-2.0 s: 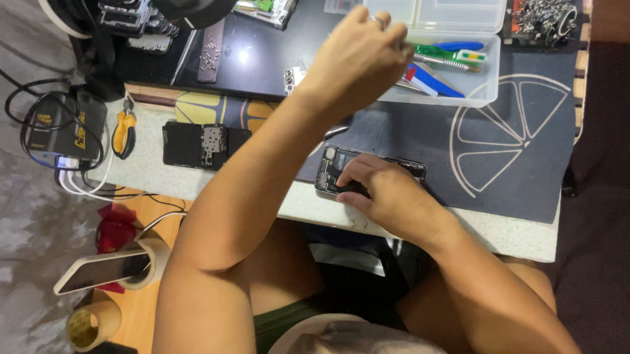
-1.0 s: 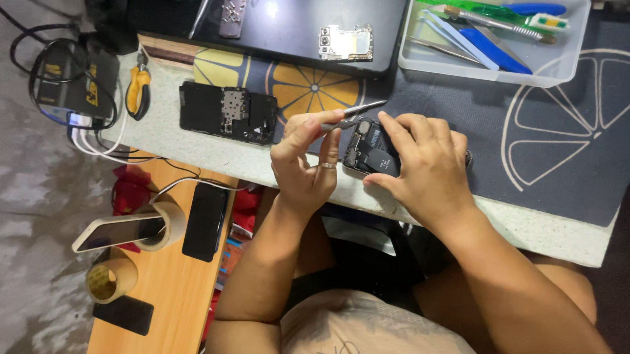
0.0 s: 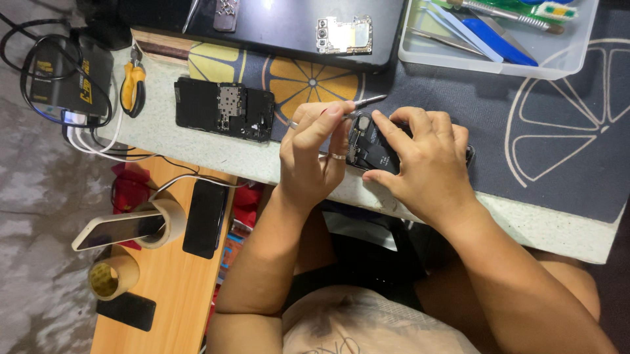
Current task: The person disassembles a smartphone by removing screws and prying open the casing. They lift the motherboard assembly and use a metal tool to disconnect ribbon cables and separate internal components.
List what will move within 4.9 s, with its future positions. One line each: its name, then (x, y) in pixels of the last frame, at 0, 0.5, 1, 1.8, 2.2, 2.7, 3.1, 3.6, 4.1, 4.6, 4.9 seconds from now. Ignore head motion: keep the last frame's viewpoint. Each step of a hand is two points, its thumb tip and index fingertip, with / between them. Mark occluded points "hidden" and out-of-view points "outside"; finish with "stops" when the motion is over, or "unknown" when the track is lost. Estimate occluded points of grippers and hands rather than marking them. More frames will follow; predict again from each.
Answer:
red-capped precision screwdriver: (345, 116) hidden hidden hidden hidden (349, 101) (331, 105) (343, 106) (344, 101) (315, 94) (303, 104)
left hand: (346, 119)/(335, 107) (355, 113)/(354, 95) (352, 114)/(347, 102) (351, 109)/(353, 86) (346, 122)/(370, 99) (353, 113)/(337, 73) (345, 112)/(311, 82) (351, 114)/(330, 82) (350, 115)/(328, 79) (335, 101)/(281, 68) (326, 111)/(272, 84)

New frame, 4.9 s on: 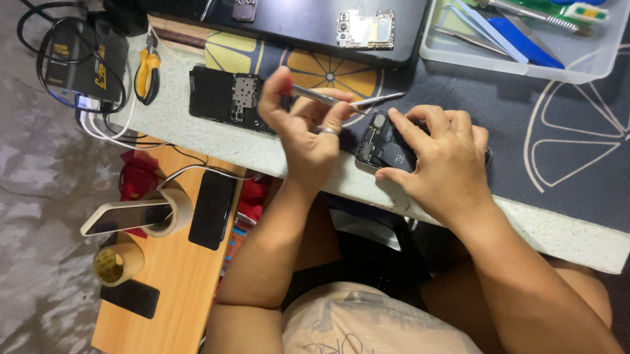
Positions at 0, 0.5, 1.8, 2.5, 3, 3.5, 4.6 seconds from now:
red-capped precision screwdriver: (321, 98) (337, 105) (331, 137) (480, 50) (508, 39) stops
metal pry tool: (362, 103) (362, 103) (362, 103) (362, 103) (362, 103) (362, 103) (325, 174)
left hand: (343, 106)/(291, 77) (355, 107)/(314, 85) (347, 139)/(308, 121) (432, 59)/(463, 35) (479, 17)/(504, 1) (348, 65)/(348, 67) (341, 160)/(342, 152)
right hand: (380, 180)/(392, 116) (380, 180)/(392, 118) (381, 178)/(392, 120) (383, 171)/(377, 134) (383, 169)/(369, 131) (388, 166)/(368, 131) (384, 167)/(380, 123)

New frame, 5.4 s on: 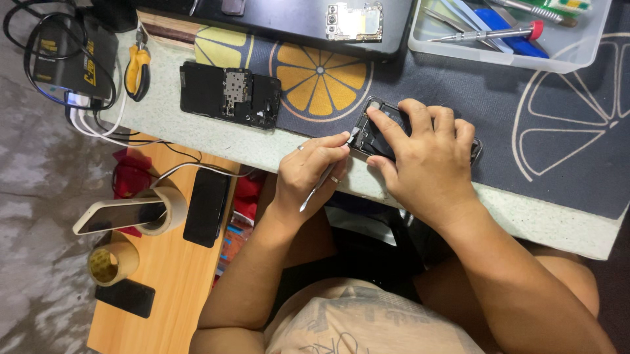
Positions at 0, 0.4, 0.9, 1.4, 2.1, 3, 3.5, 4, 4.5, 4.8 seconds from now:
metal pry tool: (326, 174) (326, 174) (327, 170) (324, 169) (321, 167) (313, 157) (322, 168) (323, 168) (319, 156) (319, 166)
left hand: (344, 155)/(342, 149) (346, 156)/(343, 149) (347, 154)/(342, 144) (347, 155)/(342, 146) (346, 152)/(339, 145) (341, 141)/(337, 132) (348, 150)/(339, 145) (347, 148)/(340, 145) (346, 141)/(341, 133) (346, 149)/(340, 144)

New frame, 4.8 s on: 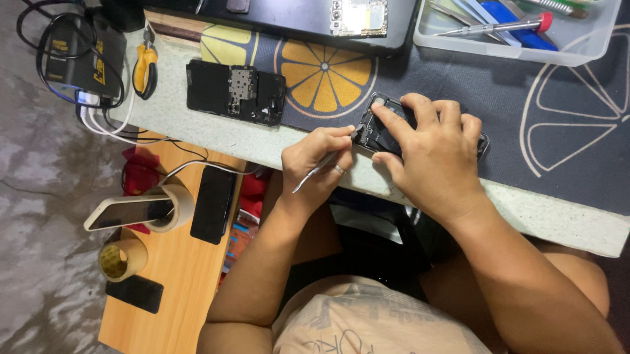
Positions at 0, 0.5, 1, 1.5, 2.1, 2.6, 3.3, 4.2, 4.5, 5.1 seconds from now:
metal pry tool: (324, 161) (328, 160) (322, 158) (337, 170) (346, 163) (326, 141) (366, 146) (365, 140) (327, 130) (348, 146)
left hand: (351, 145)/(344, 140) (353, 143)/(345, 138) (348, 141)/(343, 136) (359, 143)/(354, 139) (361, 140)/(360, 133) (353, 127)/(350, 120) (366, 121)/(360, 114) (363, 112)/(356, 110) (355, 108)/(351, 106) (359, 117)/(350, 114)

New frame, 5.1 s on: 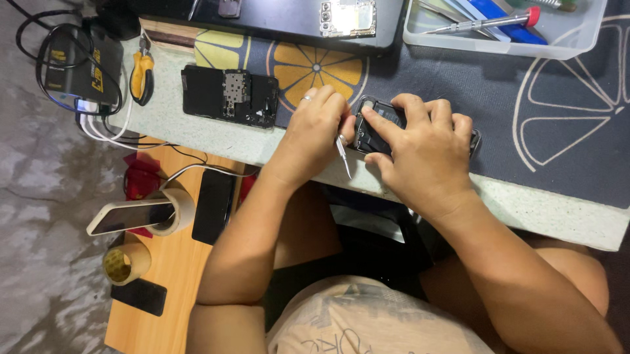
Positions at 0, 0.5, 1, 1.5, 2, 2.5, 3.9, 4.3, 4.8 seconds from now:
metal pry tool: (341, 148) (295, 129) (284, 144) (294, 177) (292, 146) (280, 163) (318, 166) (317, 166) (306, 150)
left hand: (351, 118)/(342, 115) (323, 99)/(316, 103) (321, 111)/(317, 118) (336, 155)/(328, 151) (315, 109)/(307, 117) (319, 131)/(310, 134) (338, 150)/(336, 145) (335, 153)/(336, 143) (334, 141)/(327, 133)
right hand: (370, 162)/(365, 115) (371, 165)/(364, 118) (366, 165)/(363, 115) (371, 160)/(351, 132) (372, 158)/(349, 131) (368, 159)/(350, 126) (365, 163)/(363, 119) stops

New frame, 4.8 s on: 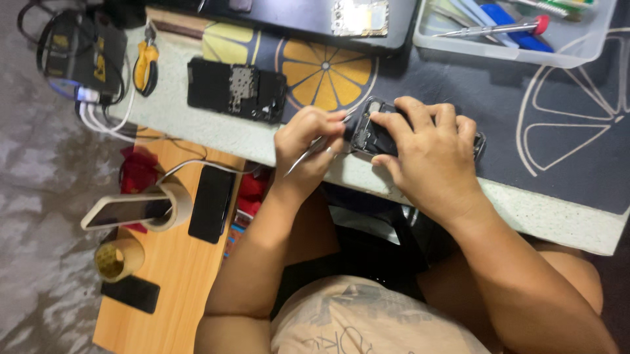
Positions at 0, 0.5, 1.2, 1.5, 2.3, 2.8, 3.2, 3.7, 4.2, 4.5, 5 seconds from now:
metal pry tool: (317, 145) (328, 159) (327, 155) (328, 157) (331, 153) (332, 153) (333, 152) (332, 152) (325, 147) (334, 151) (334, 151)
left hand: (345, 137)/(339, 128) (351, 144)/(347, 140) (350, 143)/(346, 138) (352, 144)/(348, 138) (354, 141)/(352, 134) (353, 141)/(351, 136) (354, 138)/(353, 132) stops

